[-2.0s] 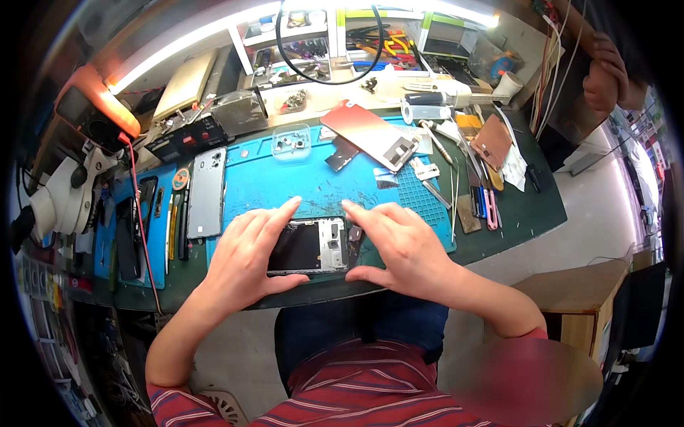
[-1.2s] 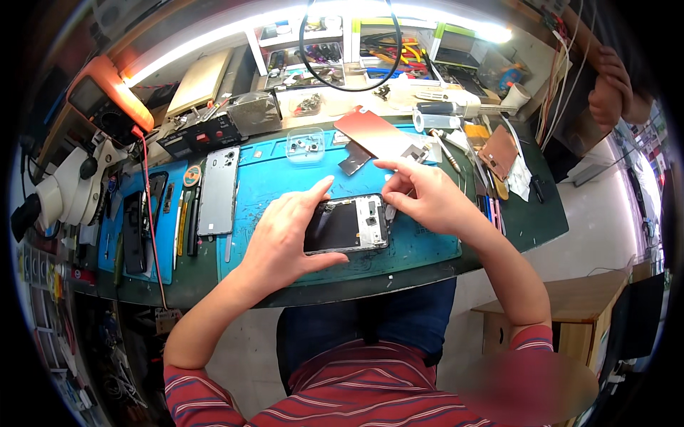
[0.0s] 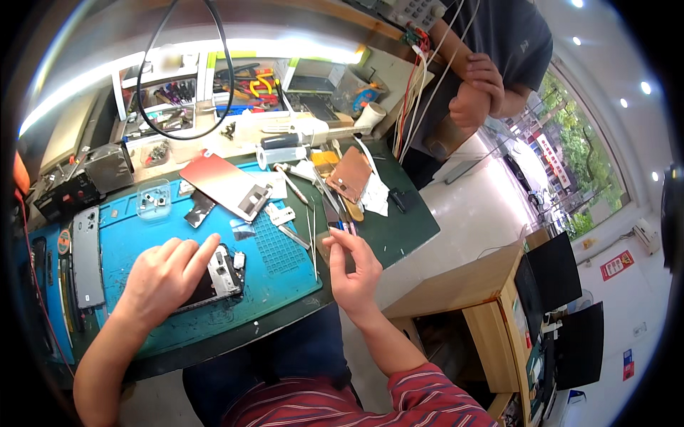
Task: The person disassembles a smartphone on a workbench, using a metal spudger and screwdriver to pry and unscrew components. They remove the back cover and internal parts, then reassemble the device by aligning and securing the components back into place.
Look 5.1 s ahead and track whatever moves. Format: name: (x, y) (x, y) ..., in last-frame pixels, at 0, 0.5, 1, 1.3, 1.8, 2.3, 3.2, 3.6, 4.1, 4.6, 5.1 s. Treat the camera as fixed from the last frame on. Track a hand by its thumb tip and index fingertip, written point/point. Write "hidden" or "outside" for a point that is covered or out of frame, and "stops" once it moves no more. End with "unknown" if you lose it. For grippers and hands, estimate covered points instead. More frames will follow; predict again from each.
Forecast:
metal tweezers with yellow label: (312, 237) (312, 237) (327, 226) (332, 254) (277, 268) (224, 280) (221, 276) (265, 263) (292, 250) (289, 259) (290, 259)
left hand: (191, 264)/(211, 236) (116, 340)/(126, 334) outside/(111, 414) (101, 402)/(100, 387) (196, 321)/(191, 269) (191, 318)/(174, 263) (189, 315)/(169, 264) (189, 317)/(175, 261) (189, 321)/(169, 248) (199, 310)/(193, 255) (198, 303)/(207, 251)
right hand: (334, 245)/(333, 229) (326, 242)/(327, 225) (343, 245)/(327, 237) (347, 270)/(339, 261) (280, 291)/(272, 268) (228, 311)/(208, 282) (228, 309)/(207, 278) (251, 270)/(250, 246) (279, 255)/(279, 232) (277, 262)/(275, 240) (276, 260)/(274, 239)

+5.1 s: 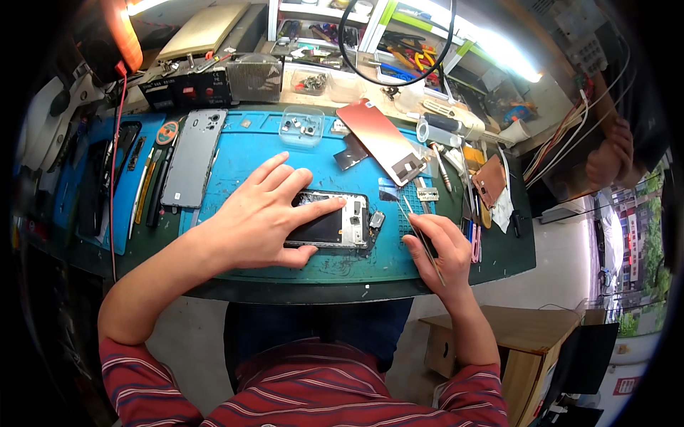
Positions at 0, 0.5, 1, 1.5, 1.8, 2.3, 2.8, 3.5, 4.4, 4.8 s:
metal tweezers with yellow label: (424, 242) (390, 274) (304, 254) (302, 249) (302, 246) (312, 247) (314, 253) (322, 244) (298, 242) (312, 228)
thin black adhesive strip: hidden hidden hidden hidden hidden hidden hidden (258, 215) (246, 200) (215, 196)
left hand: (306, 249)/(343, 204) (277, 265)/(294, 223) (252, 276)/(261, 226) (260, 260)/(241, 186) (251, 255)/(246, 204) (249, 252)/(251, 211) (250, 253)/(252, 209) (249, 229)/(248, 218) (235, 208)/(231, 202) (193, 201)/(198, 198)
right hand: (405, 237)/(414, 217) (376, 280)/(377, 255) (294, 281)/(284, 242) (301, 279)/(284, 246) (299, 274)/(284, 241) (302, 257)/(285, 231) (295, 262)/(286, 241) (291, 254)/(286, 227) (286, 259)/(274, 225) (287, 245)/(275, 212)

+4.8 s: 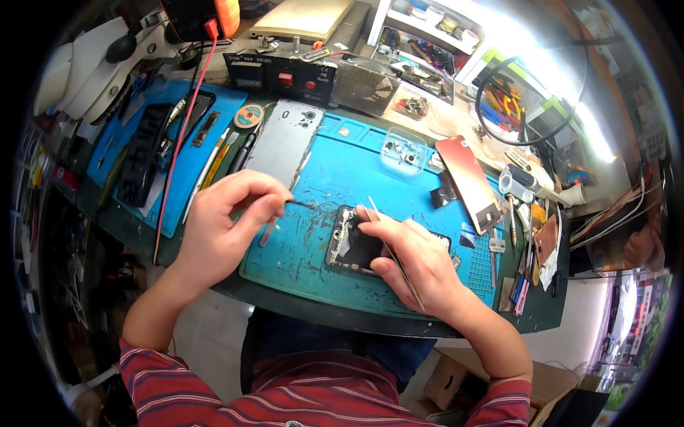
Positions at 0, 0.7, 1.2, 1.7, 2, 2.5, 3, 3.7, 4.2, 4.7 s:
metal tweezers with yellow label: (397, 258) (391, 289) (399, 287) (367, 353) (371, 357) (383, 373) (372, 348) (374, 381) hidden hidden
thin black adhesive strip: (302, 203) (207, 266) (248, 306) (337, 334) (337, 337) (314, 335) hidden hidden hidden hidden
left hand: (276, 203)/(281, 200) (191, 271)/(191, 271) (224, 304)/(225, 305) (327, 337)/(336, 328) (321, 340)/(335, 330) (297, 334)/(304, 327) (293, 343)/(299, 347) (355, 371)/(369, 347) (360, 370)/(370, 342) (315, 319)/(342, 313)
right hand: (365, 269)/(364, 234) (372, 300)/(361, 275) (371, 296)/(367, 274) (342, 354)/(341, 339) (338, 360)/(333, 350) (351, 378)/(353, 350) (351, 386)/(346, 341) (364, 374)/(368, 366) (426, 337)/(427, 333) (439, 302)/(443, 297)

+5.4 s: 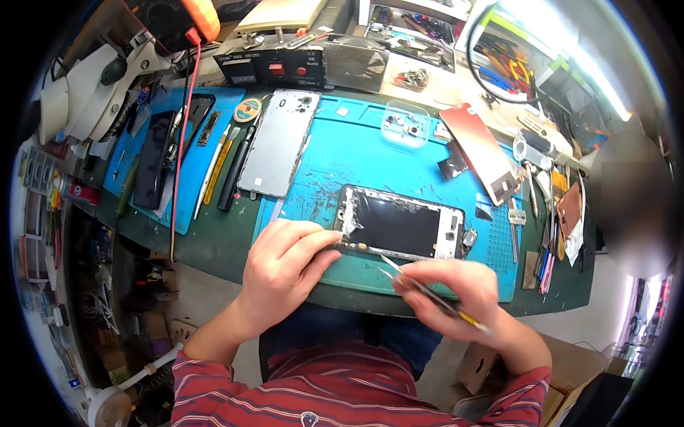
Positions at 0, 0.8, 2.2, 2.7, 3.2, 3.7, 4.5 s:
metal tweezers with yellow label: (435, 298) (403, 279) (492, 292) (484, 297) (484, 297) (480, 301) (485, 297)
left hand: (332, 254)/(335, 235) (338, 259)/(344, 224) (249, 330)/(253, 311) (389, 286)/(418, 246) (391, 290)/(420, 246) (393, 291)/(421, 248) (428, 261)/(477, 246)
right hand: (408, 302)/(404, 280) (382, 280)/(372, 261) (473, 284)/(475, 268) (461, 294)/(462, 278) stops

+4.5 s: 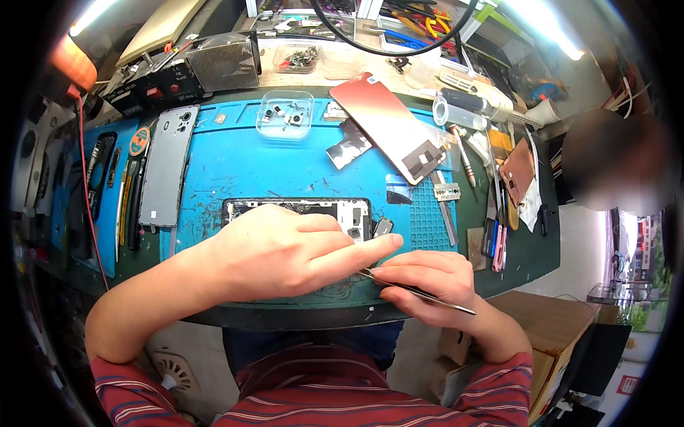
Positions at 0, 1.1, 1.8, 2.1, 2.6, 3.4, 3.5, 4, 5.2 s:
metal tweezers with yellow label: (417, 292) (415, 293) (379, 289) (384, 277) (386, 276) (332, 276) (330, 277) (331, 281) (303, 271)
thin black adhesive strip: hidden hidden (312, 256) (308, 254) (288, 259) (260, 257) (258, 257) (256, 258) (238, 253)
left hand: (335, 264)/(389, 239) (314, 257)/(363, 244) (292, 248)/(340, 191) (284, 258)/(315, 234) (276, 251)/(274, 246) (251, 266)/(259, 248) (250, 266)/(257, 251) (244, 254)/(243, 248) (232, 242)/(233, 244)
right hand: (382, 293)/(379, 276) (375, 295)/(378, 274) (334, 290)/(336, 273) (339, 283)/(333, 267) (339, 272)/(332, 264) (289, 282)/(286, 268) (288, 283)/(284, 269) (292, 281)/(293, 269) (261, 277)/(261, 261)

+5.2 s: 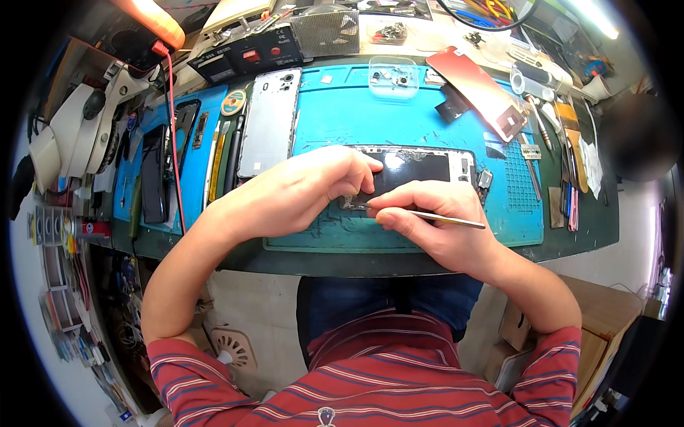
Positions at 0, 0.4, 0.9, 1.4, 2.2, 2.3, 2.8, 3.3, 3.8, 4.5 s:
metal tweezers with yellow label: (420, 215) (422, 208) (454, 205) (479, 290) (541, 179) stops
thin black adhesive strip: (354, 200) (355, 191) (377, 188) hidden hidden hidden hidden hidden hidden hidden
left hand: (348, 189)/(350, 190) (352, 180)/(353, 183) (359, 183)/(382, 175) (386, 285)/(413, 274) (425, 306)/(433, 310) (429, 312)/(438, 313) (414, 296)/(423, 270) (424, 294)/(430, 278) (406, 299)/(411, 286) (308, 267)/(318, 253)
right hand: (380, 221)/(378, 206) (384, 216)/(377, 205) (424, 201)/(402, 193) (502, 259)/(435, 275) (523, 210)/(551, 181) (532, 219)/(556, 196) (416, 308)/(417, 291) (484, 273)/(481, 278) (488, 218)/(491, 215) (455, 263)/(465, 247)

